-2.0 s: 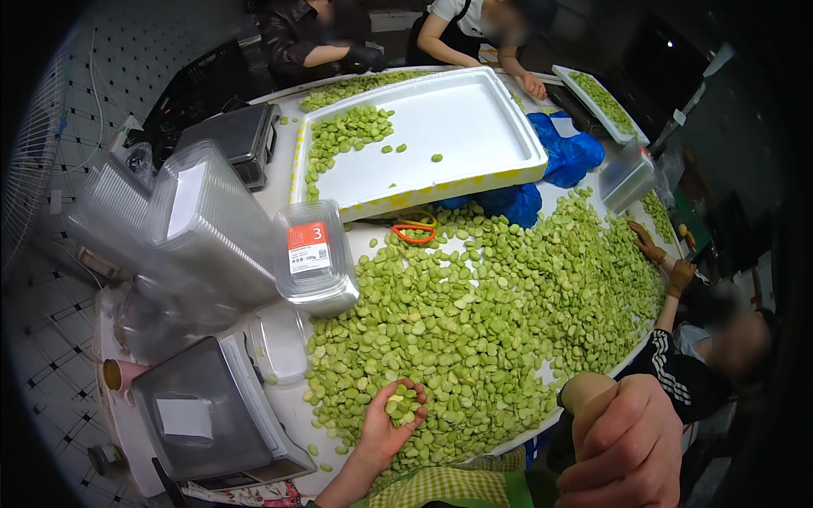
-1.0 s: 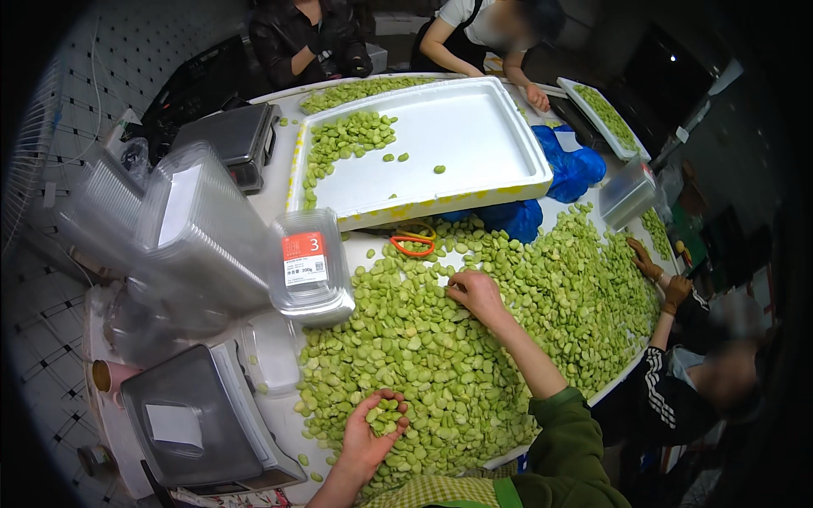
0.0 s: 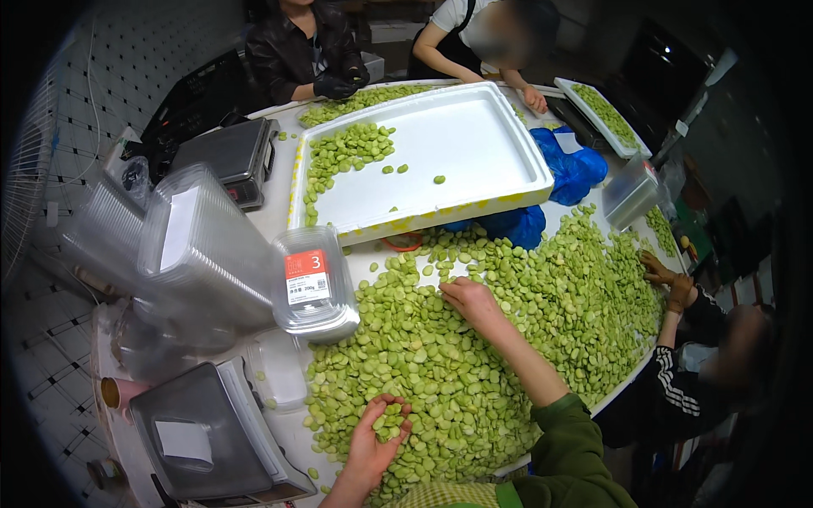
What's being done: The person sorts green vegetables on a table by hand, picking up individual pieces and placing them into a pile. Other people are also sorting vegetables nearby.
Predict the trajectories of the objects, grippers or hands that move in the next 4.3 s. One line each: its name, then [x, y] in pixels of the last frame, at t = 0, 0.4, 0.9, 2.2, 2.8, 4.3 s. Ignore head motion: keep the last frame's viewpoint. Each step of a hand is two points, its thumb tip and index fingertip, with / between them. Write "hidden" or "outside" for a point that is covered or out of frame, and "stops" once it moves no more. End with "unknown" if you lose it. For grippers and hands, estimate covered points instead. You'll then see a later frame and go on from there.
handful of green broad beans: [389, 422] [407, 409] [404, 412] [383, 402] [392, 405] [391, 420]
left hand: [381, 402]/[391, 400] [401, 378]/[416, 372] [397, 391]/[410, 389] [375, 382]/[386, 377] [383, 385]/[394, 383] [383, 400]/[393, 399]
right hand: [445, 298]/[443, 291] [411, 394]/[406, 382] [423, 254]/[421, 238] [430, 324]/[422, 317] [461, 248]/[454, 235] [495, 275]/[498, 262]

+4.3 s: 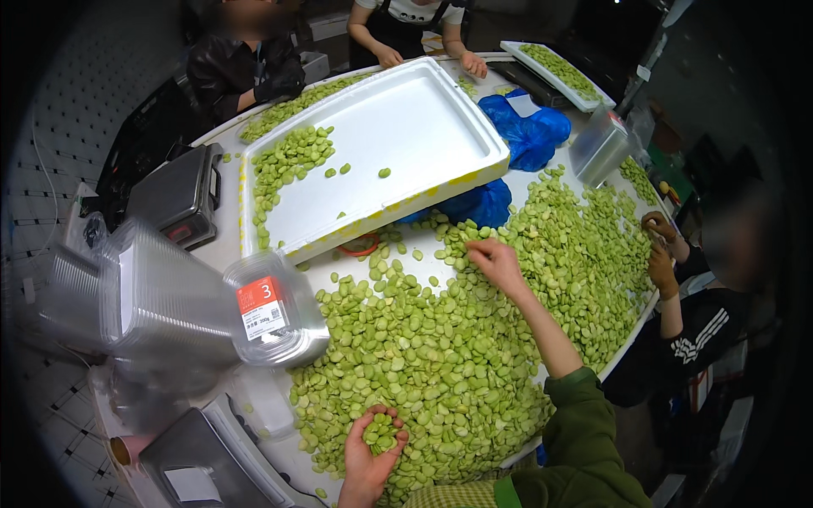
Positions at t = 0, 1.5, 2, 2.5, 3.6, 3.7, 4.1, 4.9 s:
handful of green broad beans: [380, 433] [396, 433] [421, 425] [420, 430] [397, 450] [400, 449] [402, 453] [399, 459]
left hand: [368, 415]/[377, 412] [388, 414]/[396, 408] [409, 401]/[424, 394] [411, 409]/[424, 408] [383, 433]/[398, 429] [385, 432]/[401, 429] [388, 437]/[400, 432] [388, 441]/[400, 437]
right hand: [464, 261]/[465, 247] [476, 292]/[470, 289] [441, 418]/[428, 413] [399, 301]/[395, 298] [459, 302]/[457, 279] [456, 324]/[450, 302] [452, 350]/[450, 335] [450, 341]/[445, 330]

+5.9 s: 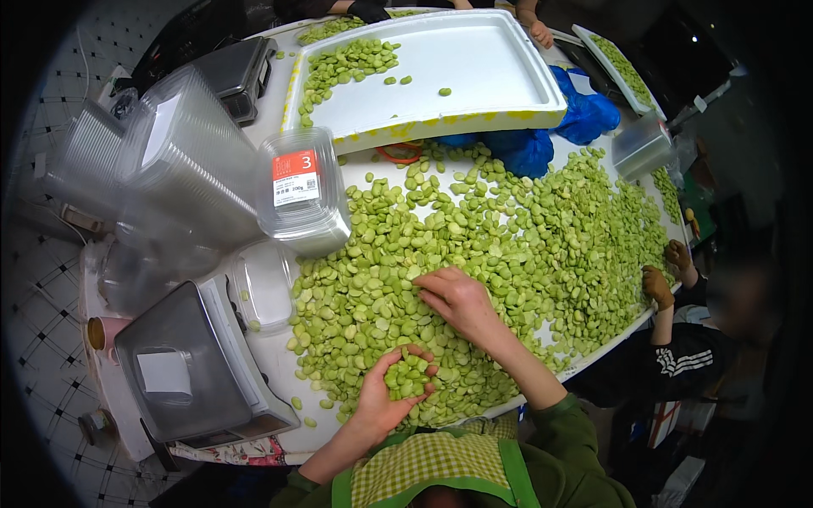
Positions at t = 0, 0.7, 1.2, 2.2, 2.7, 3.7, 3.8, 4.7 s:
handful of green broad beans: [406, 377] [372, 375] [376, 376] [386, 372] [420, 372] [389, 363] stops
left hand: [396, 352]/[414, 350] [361, 352]/[375, 350] [366, 354]/[376, 350] [376, 350]/[387, 344] [410, 347]/[428, 347] [379, 340]/[394, 336] stops
right hand: [423, 299]/[418, 282] [468, 322]/[463, 309] [415, 334]/[412, 323] [535, 290]/[531, 281] [484, 313]/[482, 291] [505, 195]/[493, 177] [502, 201]/[488, 185] [429, 318]/[419, 285]

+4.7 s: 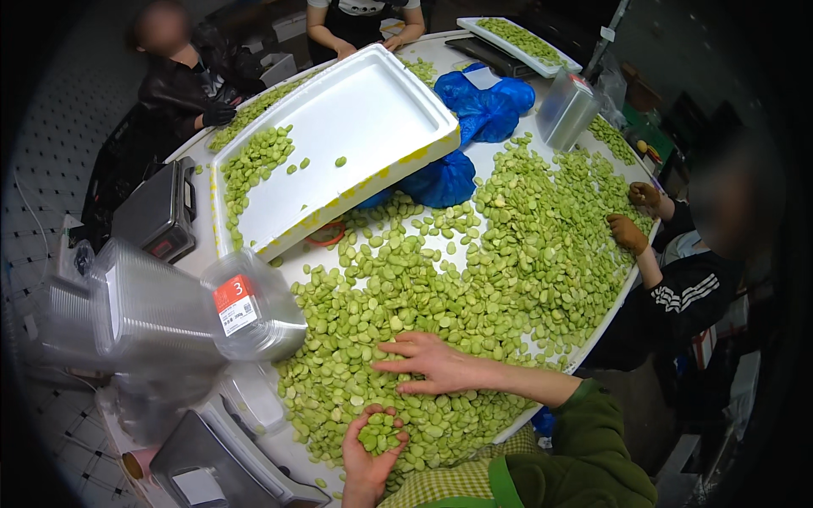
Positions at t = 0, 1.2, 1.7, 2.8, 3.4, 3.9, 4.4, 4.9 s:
right hand: [401, 379]/[381, 353] [420, 278]/[418, 273] [415, 265]/[412, 262] [405, 289]/[394, 285] [404, 282]/[397, 277] [389, 306]/[382, 302] [390, 316]/[386, 311] [390, 440]/[370, 441]

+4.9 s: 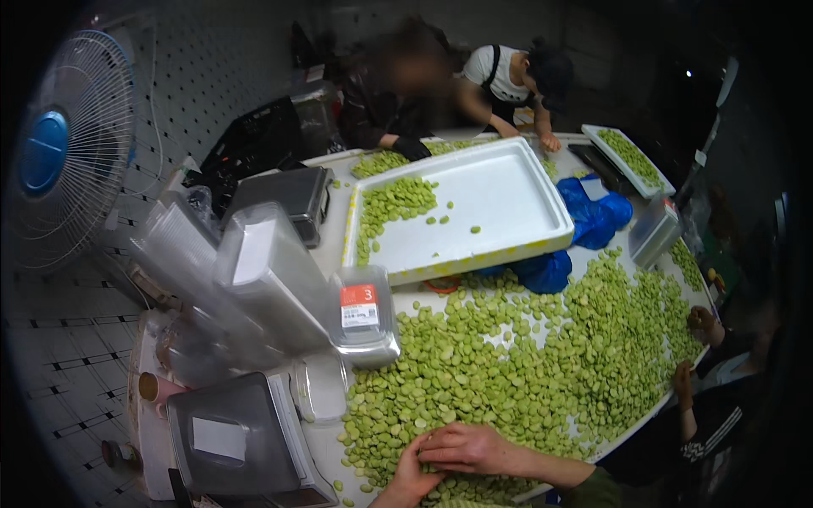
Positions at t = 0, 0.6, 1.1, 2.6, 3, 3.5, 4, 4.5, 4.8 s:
handful of green broad beans: [431, 464] [414, 465] [415, 468] [413, 465] [412, 465] [414, 466] [412, 463] [418, 464] [419, 466]
left hand: [420, 433]/[435, 429] [404, 445]/[418, 445] [406, 447]/[420, 446] [404, 446]/[418, 445] [403, 446]/[417, 445] [405, 445]/[419, 444] [403, 445]/[416, 443] [410, 444]/[423, 444] [410, 446]/[423, 445]
right hand: [438, 462]/[424, 455] [513, 377]/[521, 354] [457, 426]/[452, 400] [478, 384]/[478, 378] [499, 383]/[500, 377] [485, 387]/[480, 381] [518, 372]/[517, 373] [561, 373]/[551, 379] [518, 384]/[517, 385]

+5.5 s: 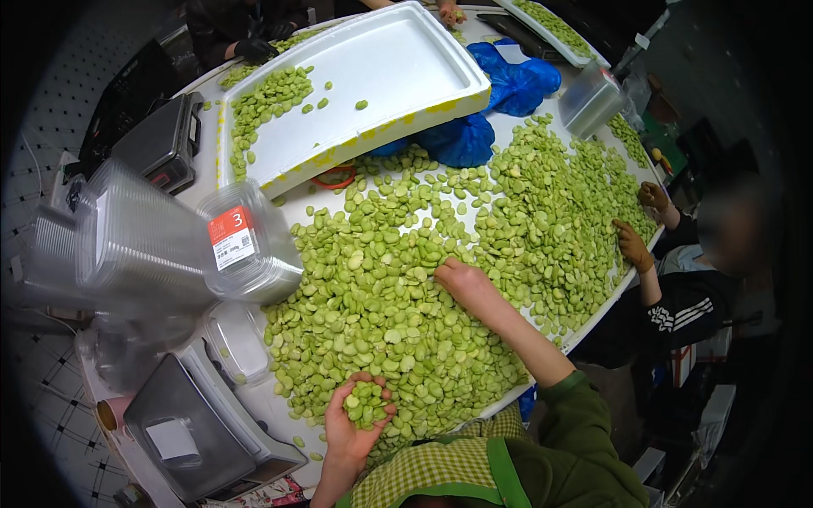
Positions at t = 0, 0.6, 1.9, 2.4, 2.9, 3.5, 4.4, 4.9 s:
right hand: [442, 281]/[443, 279] [446, 279]/[439, 272] [471, 251]/[466, 249] [410, 304]/[406, 291] [442, 276]/[440, 282] [432, 266]/[429, 265] [448, 292]/[446, 283] [424, 299]/[422, 289]

